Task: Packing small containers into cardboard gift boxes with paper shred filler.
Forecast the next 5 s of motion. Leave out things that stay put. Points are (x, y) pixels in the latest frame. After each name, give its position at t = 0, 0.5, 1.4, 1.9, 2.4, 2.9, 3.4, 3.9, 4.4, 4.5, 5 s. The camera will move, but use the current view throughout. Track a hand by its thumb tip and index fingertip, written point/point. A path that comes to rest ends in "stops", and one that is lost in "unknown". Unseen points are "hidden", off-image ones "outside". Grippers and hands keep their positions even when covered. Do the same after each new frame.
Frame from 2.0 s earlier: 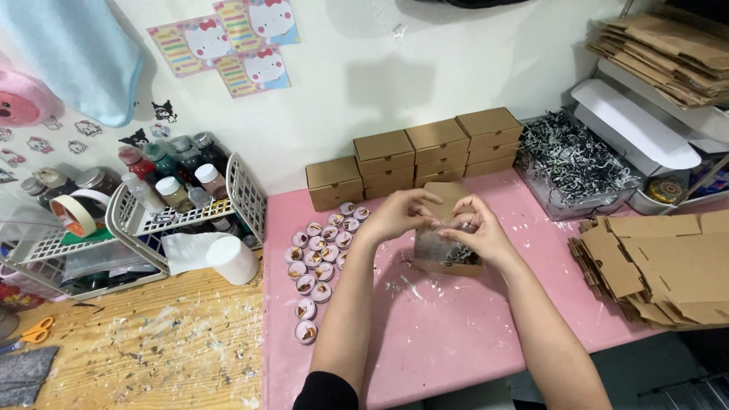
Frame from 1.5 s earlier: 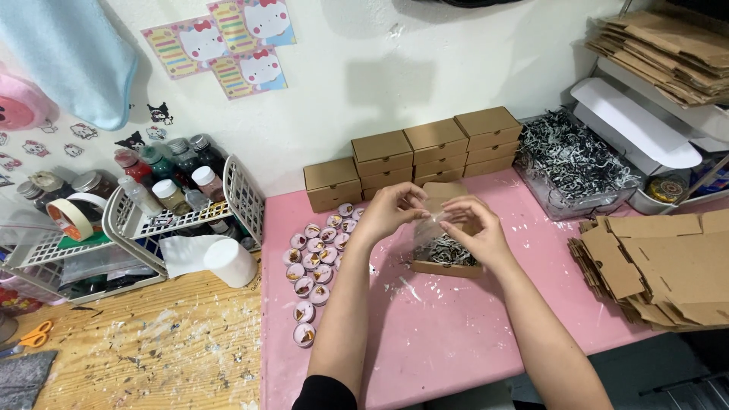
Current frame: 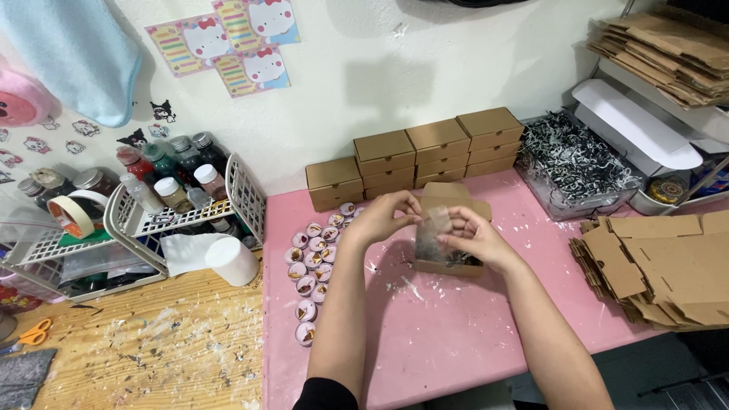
clear plastic bag: (433, 237) (400, 213) (382, 203) (450, 250) (466, 263) (446, 266) (437, 271) (448, 252) (449, 235) (449, 233) (458, 210)
small round lilac container: hidden hidden (394, 247) (468, 201) (464, 221) (457, 227) (453, 233) (456, 222) (454, 213) (455, 212) (464, 207)
left hand: (420, 222)/(418, 217) (379, 198)/(377, 198) (363, 189)/(360, 191) (432, 229)/(430, 229) (452, 246)/(452, 243) (452, 242)/(450, 239) (449, 239)/(447, 235) (454, 226)/(452, 221) (460, 225)/(447, 210) (461, 222)/(448, 208) (451, 200)/(453, 195)
right hand: (441, 238)/(439, 219) (423, 262)/(424, 252) (394, 269)/(391, 239) (470, 214)/(466, 187) (469, 231)/(458, 208) (465, 235)/(453, 218) (461, 239)/(453, 233) (463, 240)/(463, 221) (468, 216)/(472, 206) (467, 212)/(471, 196) (478, 201)/(470, 196)

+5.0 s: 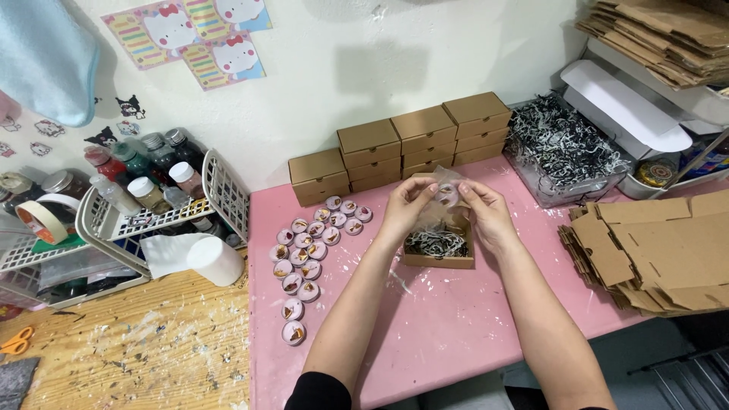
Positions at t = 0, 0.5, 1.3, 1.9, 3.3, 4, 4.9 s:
small kraft gift box: (440, 244) (440, 244) (440, 244) (429, 245) (418, 230) stops
clear plastic bag: (441, 199) (439, 188) (434, 237) (430, 245) (418, 233) hidden hidden
small round lilac container: (447, 196) (443, 192) (434, 236) (429, 249) (417, 236) hidden hidden
left hand: (434, 189)/(436, 184) (425, 187)/(426, 183) (404, 233)/(390, 219) (435, 271)/(397, 216) (420, 254)/(383, 216) (416, 243)/(381, 214) (423, 260)/(397, 218)
right hand: (460, 189)/(453, 185) (455, 197)/(453, 187) (439, 225)/(433, 212) (437, 230)/(444, 207) (432, 245)/(446, 196) (439, 235)/(434, 210) (441, 236)/(434, 212)

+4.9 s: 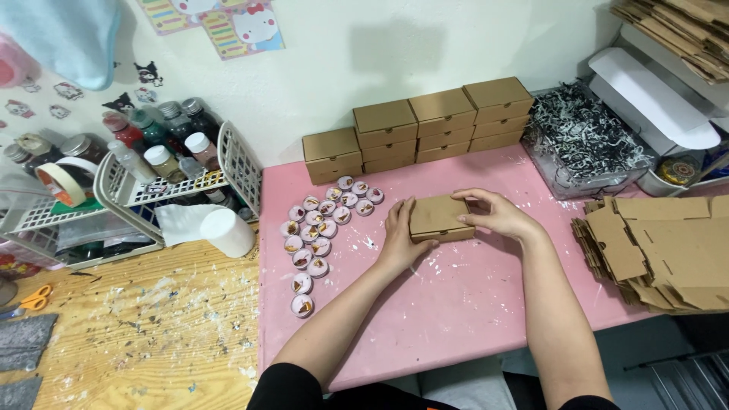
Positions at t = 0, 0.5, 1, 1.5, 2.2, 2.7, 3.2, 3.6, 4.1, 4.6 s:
small kraft gift box: (441, 218) (351, 143) (327, 132) stops
foldable kraft gift box: hidden hidden hidden hidden (595, 246) (597, 180) (489, 192) (444, 205) (434, 214) (432, 218)
large flat cardboard box blank: hidden hidden hidden hidden hidden (611, 183) (563, 193) (592, 219) (593, 200) (660, 231)
left hand: (438, 245)/(413, 201) (355, 175)/(327, 133) (325, 157)/(298, 131) (413, 169)/(405, 131) (588, 279)/(597, 243) (564, 255)/(576, 255) (474, 204)/(490, 205) (486, 216)/(508, 221) (519, 238)/(536, 249) (430, 295)/(443, 237)
right hand: (458, 222)/(452, 198) (454, 160)/(463, 127) (422, 147)/(425, 109) (548, 173)/(546, 151) (619, 239)/(616, 233) (586, 228)/(591, 216) (500, 248)/(499, 232) (428, 263)/(423, 243) (586, 269)/(572, 234) (621, 269)/(627, 235)

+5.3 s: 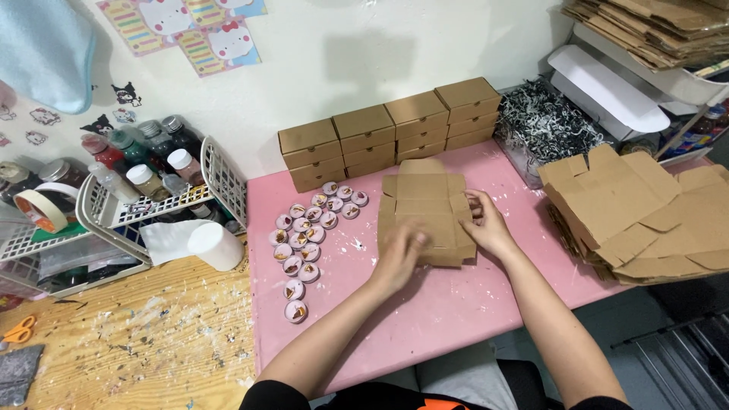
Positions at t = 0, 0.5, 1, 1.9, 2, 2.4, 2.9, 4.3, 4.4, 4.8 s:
foldable kraft gift box: (426, 214) (430, 214) (434, 225) (432, 227) (433, 227) (435, 226) (434, 214) stops
large flat cardboard box blank: (609, 203) (609, 203) (609, 203) (609, 203) (609, 203) (609, 203) (609, 203) (622, 197) (631, 200) (670, 230)
left hand: (429, 245)/(429, 241) (383, 219)/(381, 209) (421, 277)/(404, 207) (428, 271)/(407, 205) (422, 288)/(409, 208) (417, 302)/(419, 216) (423, 254)/(418, 221) (422, 255)/(417, 246) (423, 255)/(417, 247) (424, 254)/(421, 240)
right hand: (460, 222)/(466, 191) (449, 254)/(450, 196) (446, 231)/(451, 202) (440, 253)/(437, 211) (441, 251)/(438, 212) (441, 248)/(441, 207) (448, 240)/(452, 209) (611, 194)/(555, 172) (597, 193)/(566, 175) (536, 150)/(540, 142)

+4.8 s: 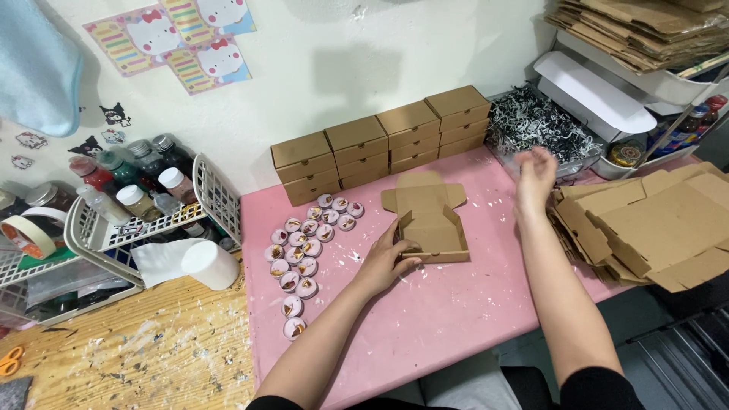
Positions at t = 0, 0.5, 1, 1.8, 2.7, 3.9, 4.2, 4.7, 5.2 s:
handful of black and white paper shreds: hidden (549, 126) (555, 120) (507, 128) (439, 205) (437, 238) (437, 237) (434, 236) (428, 239)
clear plastic bag: hidden hidden hidden hidden hidden hidden hidden (518, 161) (490, 144)
left hand: (420, 264)/(417, 251) (423, 239)/(414, 214) (534, 149)/(543, 103) (445, 125)/(442, 121) (423, 208)/(427, 196) (428, 246)/(430, 234) (428, 237)/(429, 230) (432, 229)/(424, 219) (427, 226)/(416, 202)
right hand: (526, 157)/(530, 149) (555, 138)/(558, 126) (544, 142)/(546, 132) (566, 149)/(580, 140) (450, 225)/(438, 201) (521, 152)/(523, 149) (512, 166)/(533, 155) (517, 146)/(526, 151) (500, 137)/(504, 133)

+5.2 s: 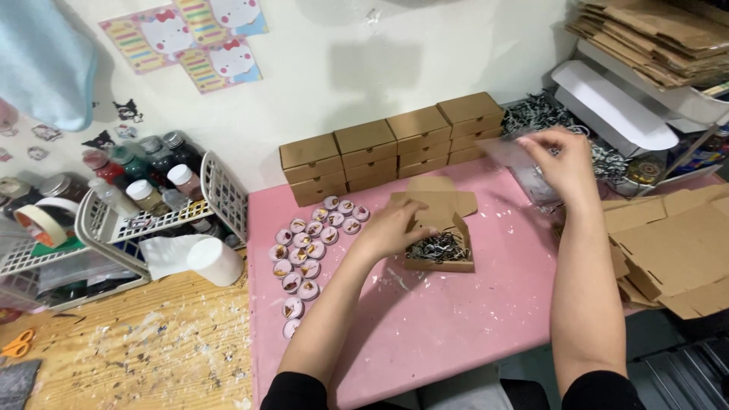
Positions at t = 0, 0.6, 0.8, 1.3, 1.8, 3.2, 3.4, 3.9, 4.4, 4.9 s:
clear plastic bag: (509, 154) (402, 232) (397, 236) (403, 250) (401, 265) (325, 185) (326, 186) (386, 243) (426, 278) (419, 286)
small round lilac container: (352, 225) hidden hidden hidden hidden (354, 228) (358, 238) (426, 219) (426, 233) (423, 246)
left hand: (436, 238)/(426, 211) (396, 212)/(398, 209) (395, 211)/(388, 198) (401, 227)/(392, 213) (399, 233)/(399, 226) (312, 185)/(308, 185) (312, 186)/(306, 188) (366, 219)/(366, 218) (415, 272)/(416, 266) (420, 269)/(416, 262)
right hand: (520, 147)/(525, 143) (414, 226)/(412, 205) (416, 221)/(421, 194) (415, 231)/(411, 213) (417, 232)/(418, 238) (344, 241)/(370, 224) (362, 241)/(371, 232) (431, 236)/(423, 207) (439, 247)/(426, 219) (436, 252)/(420, 232)

